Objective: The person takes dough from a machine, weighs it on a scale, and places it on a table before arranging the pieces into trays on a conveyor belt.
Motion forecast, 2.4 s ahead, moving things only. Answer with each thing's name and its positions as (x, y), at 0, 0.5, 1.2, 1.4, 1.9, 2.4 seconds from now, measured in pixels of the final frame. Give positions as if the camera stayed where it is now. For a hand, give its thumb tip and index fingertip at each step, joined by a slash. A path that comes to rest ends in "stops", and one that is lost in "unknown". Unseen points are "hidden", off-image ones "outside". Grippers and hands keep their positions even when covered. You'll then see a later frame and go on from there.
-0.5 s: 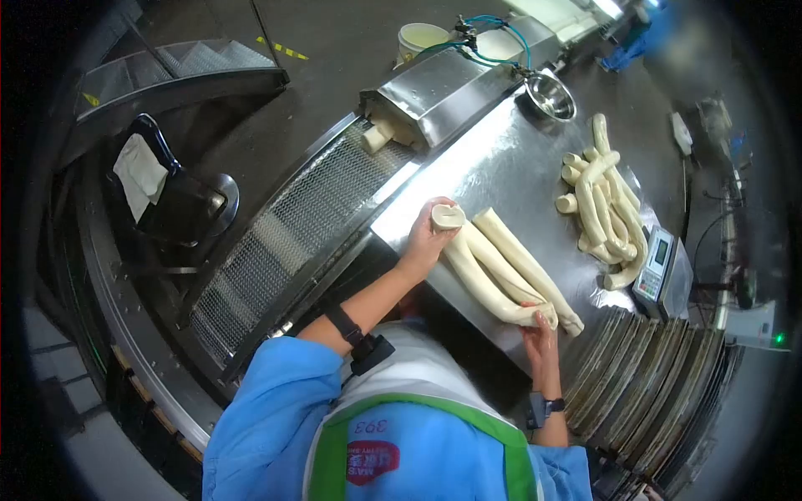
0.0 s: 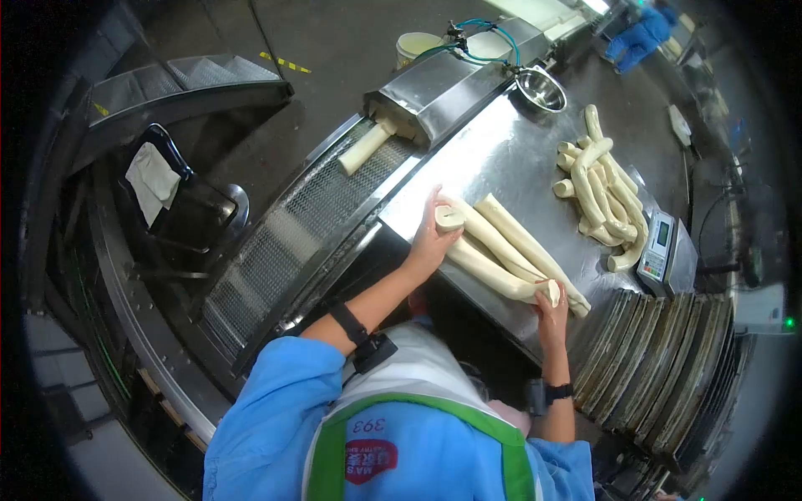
long pale dough log: (490, 273) (680, 170) (618, 208) stops
long pale dough log: (365, 148) (365, 148) (378, 146) (380, 152) (458, 232) (702, 152)
left hand: (462, 228)/(441, 183) (469, 158)/(478, 126) (361, 167)/(372, 168) (383, 166)/(396, 169) (405, 214)/(412, 220) (546, 159)/(547, 142)
right hand: (540, 293)/(548, 280) (745, 229)/(755, 227) (577, 189)/(588, 159) (485, 210)/(486, 175) (516, 254)/(517, 235) (701, 235)/(715, 230)

